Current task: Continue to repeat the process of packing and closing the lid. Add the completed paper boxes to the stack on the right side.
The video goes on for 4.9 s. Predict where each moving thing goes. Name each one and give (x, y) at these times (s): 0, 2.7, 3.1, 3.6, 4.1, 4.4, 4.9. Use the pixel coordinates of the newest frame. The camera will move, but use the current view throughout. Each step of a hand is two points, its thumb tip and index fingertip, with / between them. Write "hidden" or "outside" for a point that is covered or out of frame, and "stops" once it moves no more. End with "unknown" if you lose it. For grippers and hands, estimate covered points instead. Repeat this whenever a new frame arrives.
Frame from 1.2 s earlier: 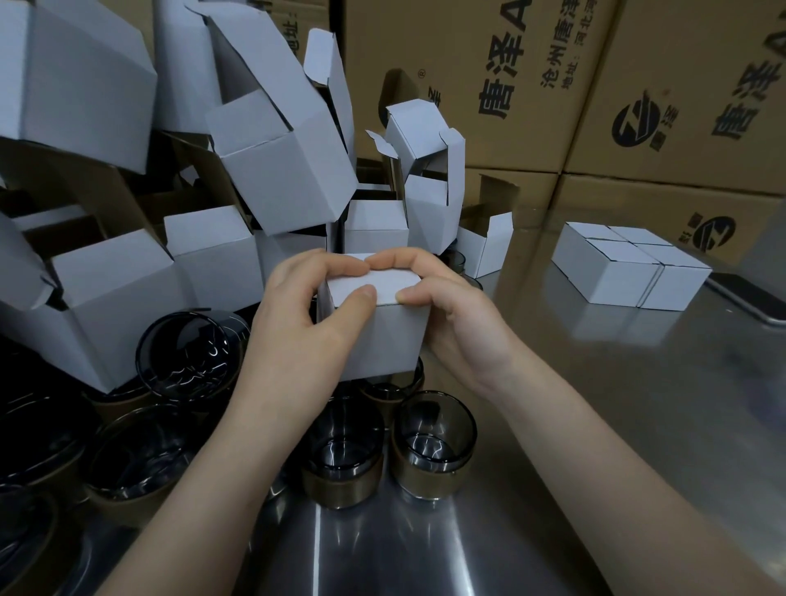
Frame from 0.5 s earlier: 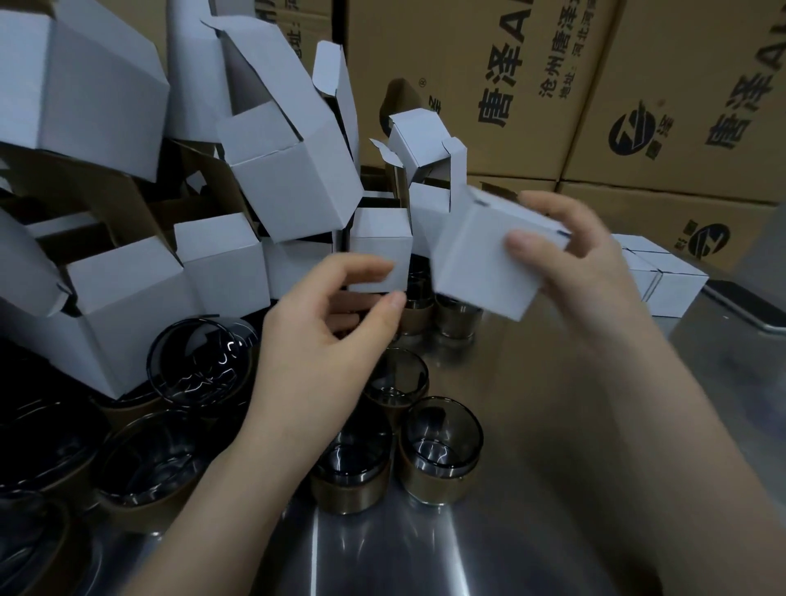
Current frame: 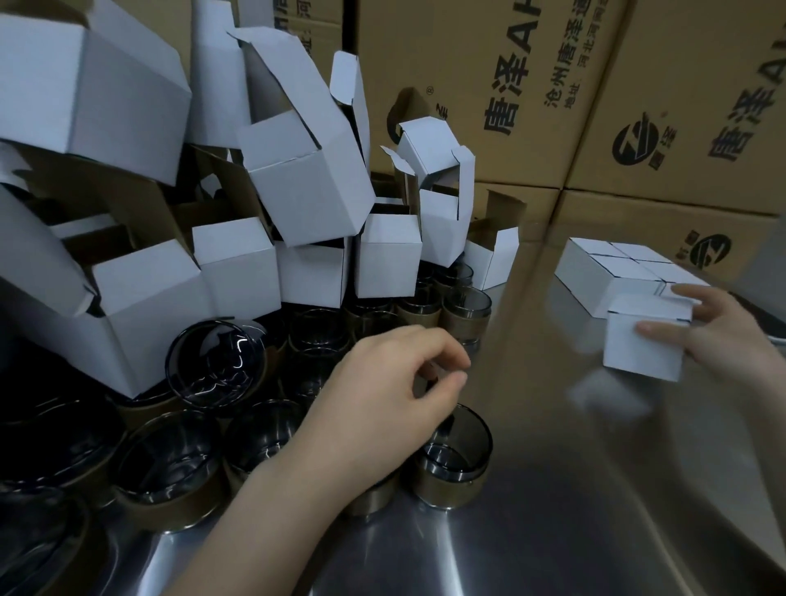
small white paper box: (647, 337) (704, 322) stops
small white paper box: (388, 256) hidden (457, 305) (439, 361) (434, 371) (420, 367) (397, 349)

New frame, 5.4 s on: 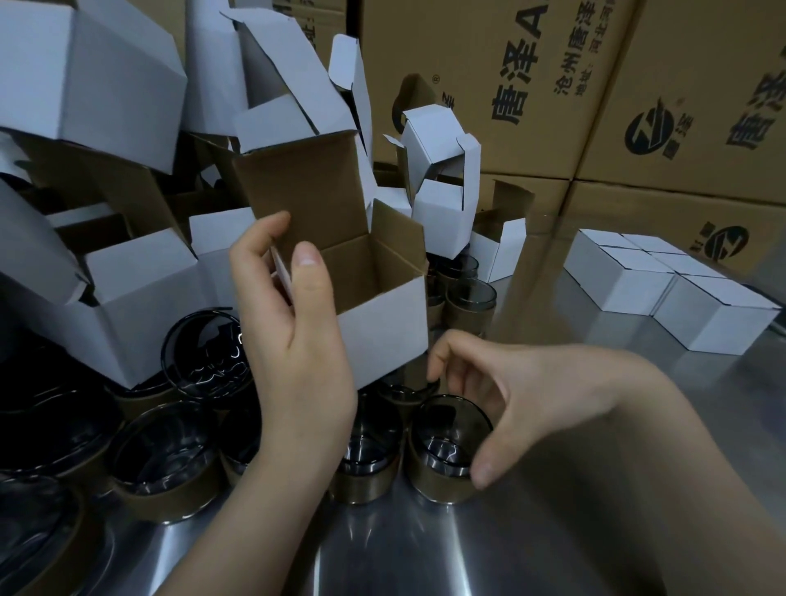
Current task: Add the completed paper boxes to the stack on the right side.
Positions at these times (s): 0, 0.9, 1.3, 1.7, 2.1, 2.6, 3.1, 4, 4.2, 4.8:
small white paper box: (365, 310) (362, 311) (364, 313) (381, 323) (385, 307) (383, 303) (388, 312) (386, 319) stops
glass cup with brown sleeve: (447, 450) (456, 439) (493, 407) (489, 291) (466, 225) (443, 242) (417, 249) hidden hidden (385, 294)
left hand: (302, 248)/(297, 209) (313, 251)/(298, 215) (315, 253)/(301, 217) (357, 261)/(338, 221) (436, 295)/(389, 214) (440, 304)/(393, 229) (419, 285)/(349, 219) (428, 304)/(343, 220) (427, 306)/(344, 220) (430, 296)/(341, 223)
right hand: (475, 486)/(427, 385) (476, 430)/(424, 382) (520, 383)/(445, 327) (523, 295)/(465, 236) (485, 257)/(471, 196) (465, 243)/(473, 173) (416, 269)/(416, 191) (375, 301)/(360, 266) (374, 306)/(363, 283) (374, 238)/(369, 227)

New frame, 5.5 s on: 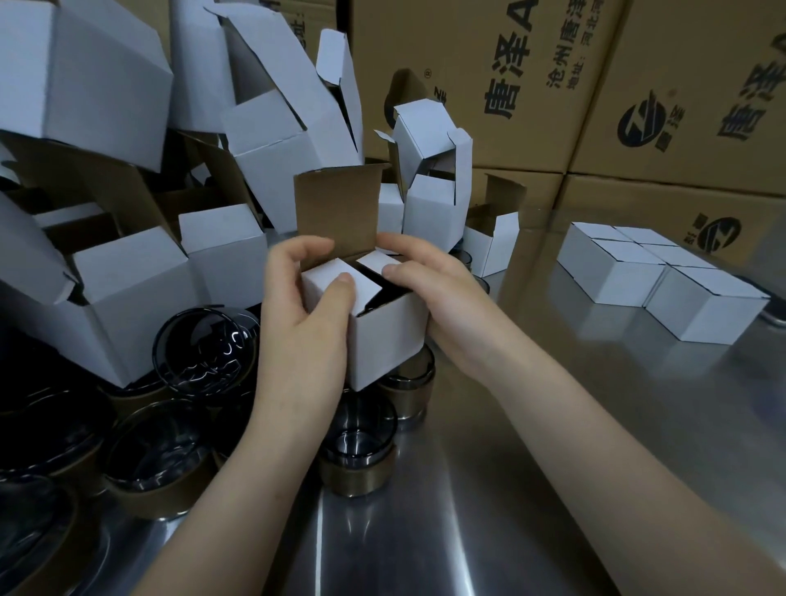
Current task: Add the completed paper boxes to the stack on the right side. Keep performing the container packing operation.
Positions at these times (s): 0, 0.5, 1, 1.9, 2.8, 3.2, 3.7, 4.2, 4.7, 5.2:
left hand: (347, 281)/(339, 240) (339, 283)/(330, 212) (324, 283)/(319, 207) (324, 275)/(333, 231) (325, 274)/(331, 217) (327, 279)/(353, 273) (385, 279)/(367, 258) (391, 287)/(401, 261) (364, 267)/(389, 274) (351, 282)/(370, 258)
right hand: (382, 272)/(363, 236) (380, 280)/(378, 237) (374, 280)/(379, 243) (402, 294)/(378, 254) (401, 303)/(371, 255) (414, 284)/(363, 263) (399, 279)/(372, 248) (410, 284)/(384, 258) (408, 257)/(372, 262) (397, 276)/(370, 271)

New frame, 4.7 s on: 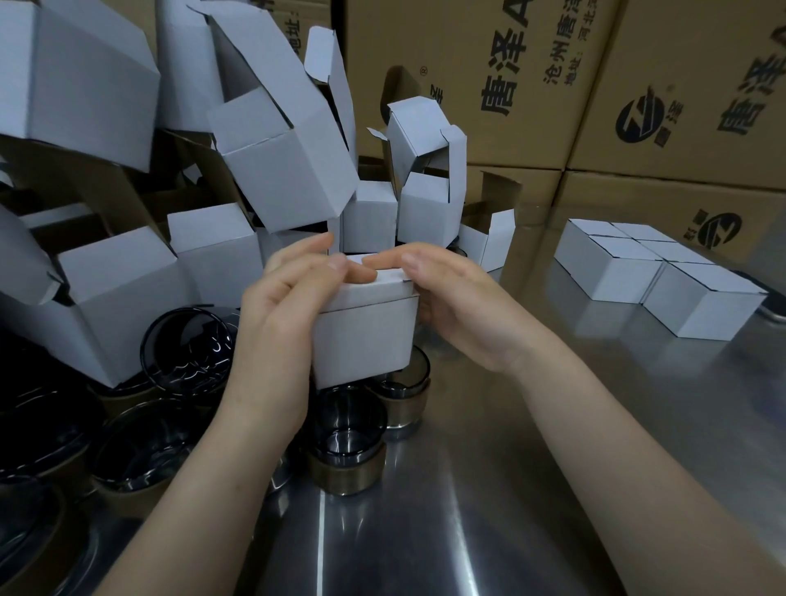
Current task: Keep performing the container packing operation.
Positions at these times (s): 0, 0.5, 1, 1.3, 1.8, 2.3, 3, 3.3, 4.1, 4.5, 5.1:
small white paper box: (362, 322) (362, 321) (363, 320) (362, 319) (361, 318) (360, 318) (356, 314) (351, 310) (355, 299) (357, 298) (381, 285)
left hand: (350, 265)/(376, 272) (338, 280)/(357, 256) (341, 292)/(361, 248) (336, 287)/(353, 252) (337, 273)/(348, 257) (335, 273)/(344, 255) (329, 265)/(337, 252) (321, 260)/(325, 251) (321, 261)/(315, 250) (319, 245)/(320, 240) (380, 262)/(359, 239)
right hand: (396, 254)/(361, 261) (386, 274)/(358, 269) (388, 283)/(359, 271) (404, 284)/(368, 258) (401, 287)/(369, 255) (397, 294)/(366, 260) (402, 288)/(395, 294) (385, 306)/(385, 297) (383, 288)/(383, 293) (361, 313)/(377, 203) (338, 340)/(368, 235)

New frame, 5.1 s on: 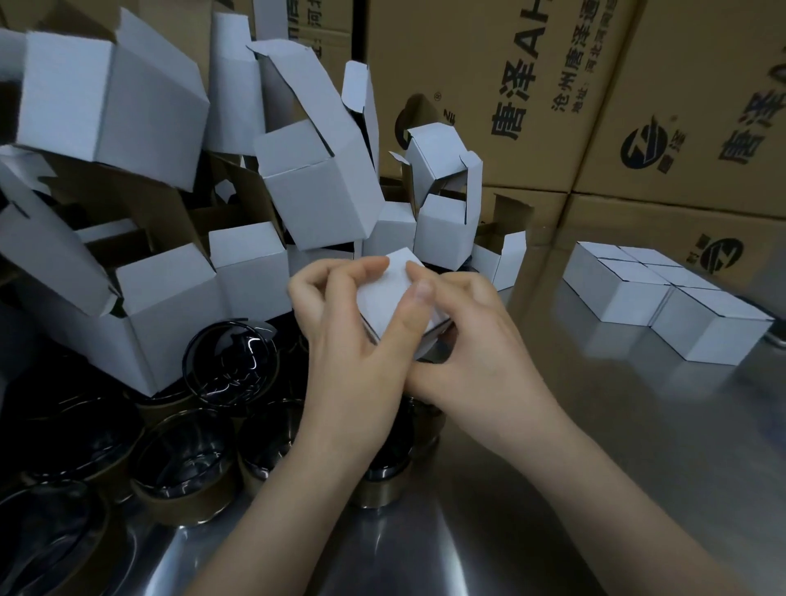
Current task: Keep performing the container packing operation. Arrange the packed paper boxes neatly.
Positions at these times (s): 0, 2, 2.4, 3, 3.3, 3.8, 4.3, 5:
small white paper box: (400, 302) (659, 316) stops
small white paper box: (322, 184) (322, 184) (352, 200) (401, 227) (428, 242) (408, 317) (421, 311) (371, 284)

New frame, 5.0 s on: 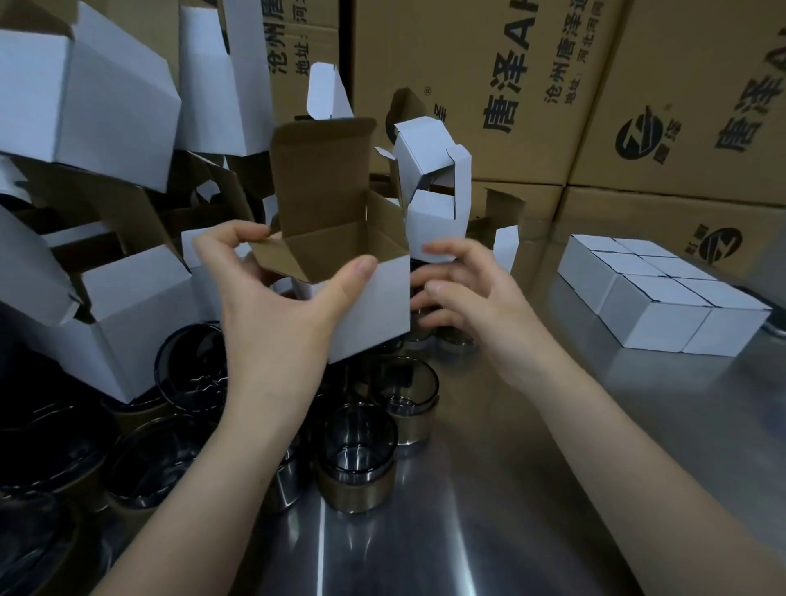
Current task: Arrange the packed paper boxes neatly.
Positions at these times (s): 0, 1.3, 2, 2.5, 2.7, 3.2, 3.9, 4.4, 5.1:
small white paper box: (348, 283) (341, 285) (379, 307) (383, 313) (380, 312) (377, 313) (372, 314) (359, 312) (359, 320)
glass cup with brown sleeve: (404, 399) (441, 348) (447, 232) (400, 271) (391, 277) (375, 285) (369, 289) (350, 293) hidden
left hand: (372, 264)/(276, 232) (368, 264)/(283, 207) (423, 305)/(353, 208) (432, 317)/(364, 215) (427, 314)/(364, 214) (420, 314)/(356, 215) (405, 311)/(344, 218) (381, 292)/(334, 227) (332, 279)/(322, 244)
right hand: (425, 285)/(420, 248) (461, 334)/(418, 312) (488, 263)/(472, 184) (433, 310)/(403, 226) (420, 306)/(368, 232) (395, 306)/(385, 277) (380, 296)/(366, 288) (439, 250)/(431, 236) (390, 267)/(396, 226)

